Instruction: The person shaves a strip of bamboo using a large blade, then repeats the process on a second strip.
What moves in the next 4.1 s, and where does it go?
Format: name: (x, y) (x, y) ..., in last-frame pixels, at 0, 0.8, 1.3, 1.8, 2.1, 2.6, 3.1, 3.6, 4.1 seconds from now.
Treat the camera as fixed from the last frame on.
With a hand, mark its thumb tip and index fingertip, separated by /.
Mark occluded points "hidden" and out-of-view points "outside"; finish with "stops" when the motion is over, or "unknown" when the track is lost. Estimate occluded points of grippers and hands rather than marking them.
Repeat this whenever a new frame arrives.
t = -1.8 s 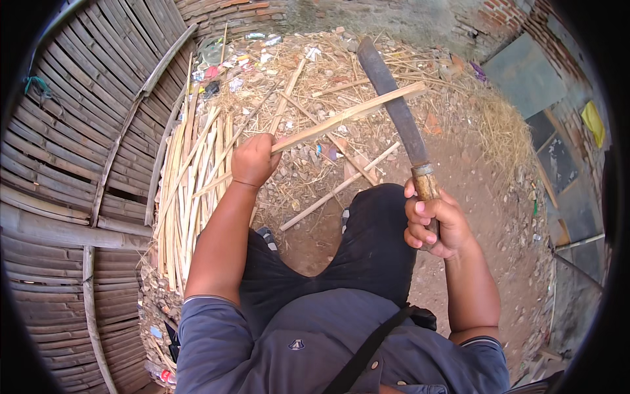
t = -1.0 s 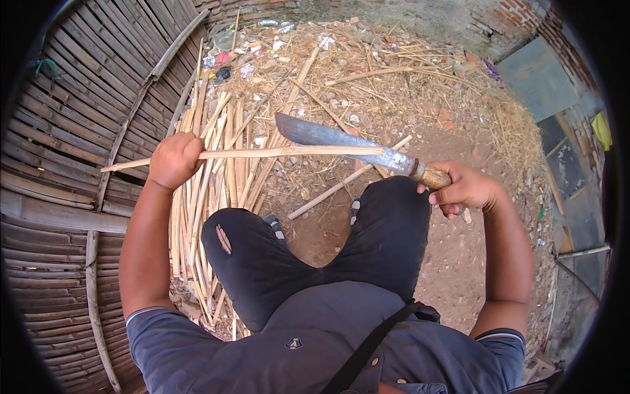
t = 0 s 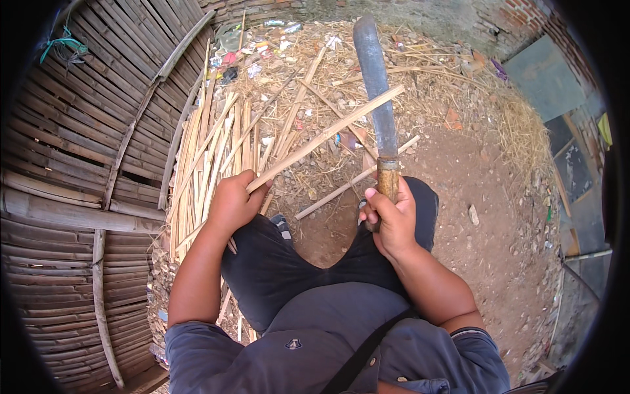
machete with wooden handle: (384, 123) (334, 164) (345, 98) (328, 118) (316, 159) (366, 99) (331, 120) (326, 170) (360, 110)
wide split bamboo strip: (285, 164) (228, 183) (251, 161) (236, 169) (221, 186) (259, 170) (238, 178) (224, 192) (257, 182)
left hand: (268, 185)/(252, 191) (194, 185)/(185, 186) (222, 184)/(216, 186) (203, 186)/(197, 189) (186, 185)/(177, 194) (232, 192)/(225, 193) (204, 191)/(195, 199) (180, 184)/(170, 197) (216, 186)/(208, 194)
right hand: (369, 190)/(373, 175) (407, 187)/(403, 176) (367, 164)/(371, 156) (374, 175)/(372, 158) (394, 175)/(391, 158) (355, 167)/(362, 158) (369, 180)/(372, 168) (413, 169)/(408, 148) (390, 167)/(392, 153)

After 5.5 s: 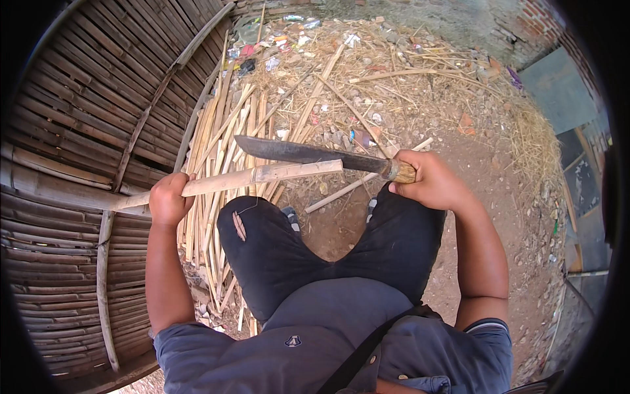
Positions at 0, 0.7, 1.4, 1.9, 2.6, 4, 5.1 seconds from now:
machete with wooden handle: (330, 159) (349, 138) (382, 139) (335, 182) (464, 73) (294, 92) (416, 49)
wide split bamboo strip: (228, 181) (250, 176) (268, 172) (220, 187) (199, 127) (281, 112) (350, 94)
left hand: (194, 178)/(186, 184) (215, 181)/(207, 184) (241, 187)/(233, 189) (191, 176)/(182, 180) (183, 158)/(174, 160) (271, 140)/(267, 156) (317, 164)/(300, 135)
right hand: (394, 190)/(393, 172) (423, 169)/(421, 150) (346, 186)/(360, 183) (398, 214)/(395, 199) (453, 121)/(455, 125) (336, 121)/(343, 106) (357, 72)/(371, 72)

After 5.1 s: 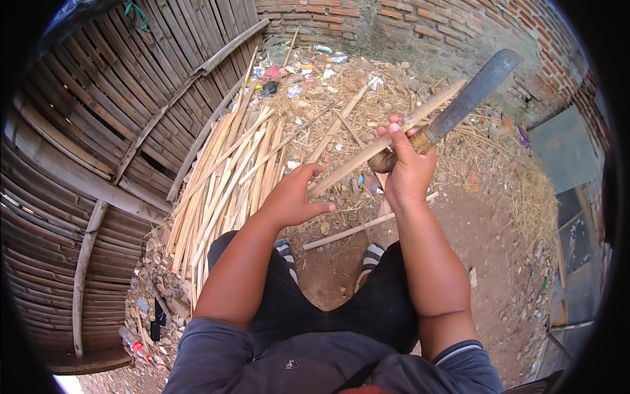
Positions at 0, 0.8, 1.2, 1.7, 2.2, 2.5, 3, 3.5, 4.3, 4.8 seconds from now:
machete with wooden handle: (453, 113) (504, 121) (302, 142) (320, 133) (314, 159) (308, 166) (320, 133) (342, 118) (297, 179) (291, 178)
wide split bamboo strip: (379, 146) (359, 99) (338, 93) (342, 119) (365, 125) (364, 120) (352, 112) (351, 116) (369, 109) (362, 110)
left hand: (332, 209)/(318, 175) (286, 170)/(271, 176) (284, 180)/(267, 177) (284, 189)/(265, 183) (297, 201)/(283, 192) (302, 198)/(289, 184) (299, 195)/(282, 189) (297, 195)/(281, 189) (313, 196)/(307, 188) (319, 194)/(310, 187)
right hand: (392, 127)/(405, 128) (459, 130)/(463, 134) (352, 174)/(357, 155) (363, 168)/(368, 152) (364, 180)/(368, 167) (362, 182)/(362, 168) (366, 168)/(370, 156) (370, 161)/(381, 154) (349, 183)/(349, 172) (347, 178)/(345, 168)

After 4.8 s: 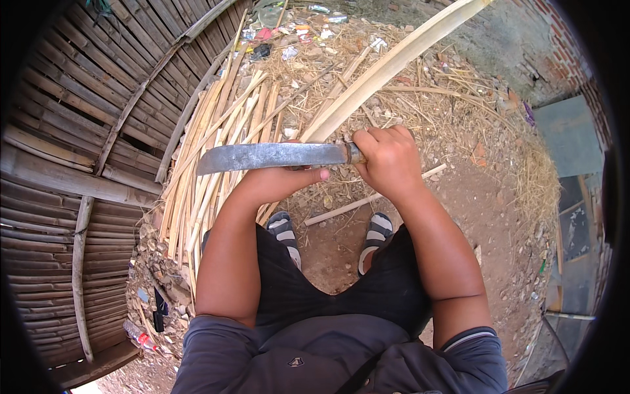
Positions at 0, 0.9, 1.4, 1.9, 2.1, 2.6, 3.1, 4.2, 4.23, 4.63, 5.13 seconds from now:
machete with wooden handle: (293, 155) (313, 124) (311, 134) (363, 72) (299, 149) (321, 136) (332, 129) (366, 101) (339, 124) (397, 73) (358, 106)
wide split bamboo strip: (379, 74) (413, 69) (399, 79) (356, 65) (375, 72) (388, 82) (395, 83) (374, 82) (374, 84) (380, 84) (388, 83)
left hand: (328, 174)/(316, 164) (321, 148)/(302, 132) (312, 159)/(290, 147) (295, 159)/(275, 156) (297, 156)/(275, 149) (291, 157)/(268, 158) (293, 154)/(270, 155) (269, 162)/(248, 160) (269, 162)/(248, 160) (273, 163)/(250, 162) (267, 166)/(254, 160)
right hand: (360, 154)/(359, 144) (384, 138)/(387, 129) (376, 147)/(379, 138) (403, 122)/(410, 116) (368, 147)/(369, 137) (385, 150)/(390, 141) (391, 156)/(398, 142) (408, 140)/(418, 134) (401, 145)/(410, 138) (420, 125)/(432, 123) (412, 144)/(419, 131)

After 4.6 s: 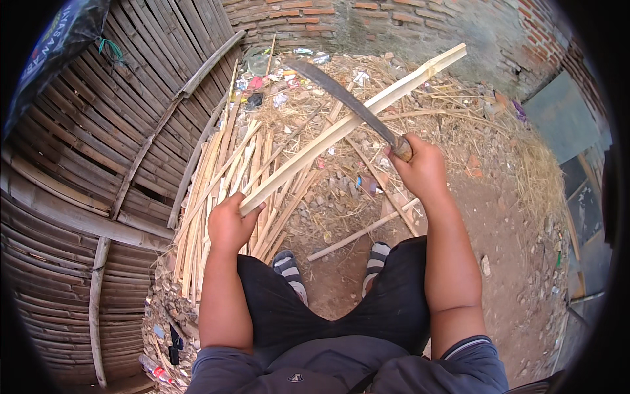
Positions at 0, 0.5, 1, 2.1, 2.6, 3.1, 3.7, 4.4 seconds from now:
machete with wooden handle: (359, 109) (328, 147) (308, 175) (323, 158) (337, 142) (316, 163) (314, 160) (342, 124)
wide split bamboo strip: (349, 122) (355, 121) (349, 117) (361, 127) (358, 122) (347, 111) (294, 153) (303, 158)
left hand: (264, 206)/(245, 207) (258, 209)/(247, 205) (264, 207)/(252, 206) (265, 214)/(256, 212) (266, 213)/(255, 214) (257, 211)/(246, 211) (241, 298)/(232, 305) (241, 294)/(233, 298)
right hand: (387, 153)/(400, 149) (383, 172)/(386, 159) (366, 185)/(370, 174) (376, 172)/(380, 164) (384, 162)/(394, 156) (374, 173)/(382, 161) (371, 180)/(379, 167) (386, 162)/(394, 152)

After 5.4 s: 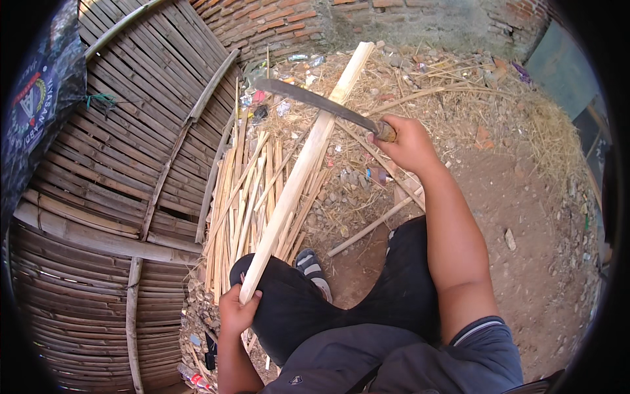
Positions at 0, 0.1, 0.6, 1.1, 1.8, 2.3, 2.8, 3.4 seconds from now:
machete with wooden handle: (335, 108) (356, 87) (327, 117) (300, 176) (315, 130) (294, 193) stops
wide split bamboo strip: (305, 163) (304, 161) (306, 175) (303, 180) (291, 176) (294, 177) (294, 175) (286, 178)
left hand: (259, 293)/(252, 296) (258, 293)/(252, 296) (256, 317)/(252, 315) (260, 318)/(256, 317) stops
right hand: (373, 140)/(382, 132) (379, 127)/(392, 122) (369, 144)/(378, 133) (356, 174)/(358, 160) (361, 158)/(366, 147) (352, 185)/(351, 171) (352, 186)/(350, 172) (346, 191)/(346, 174)

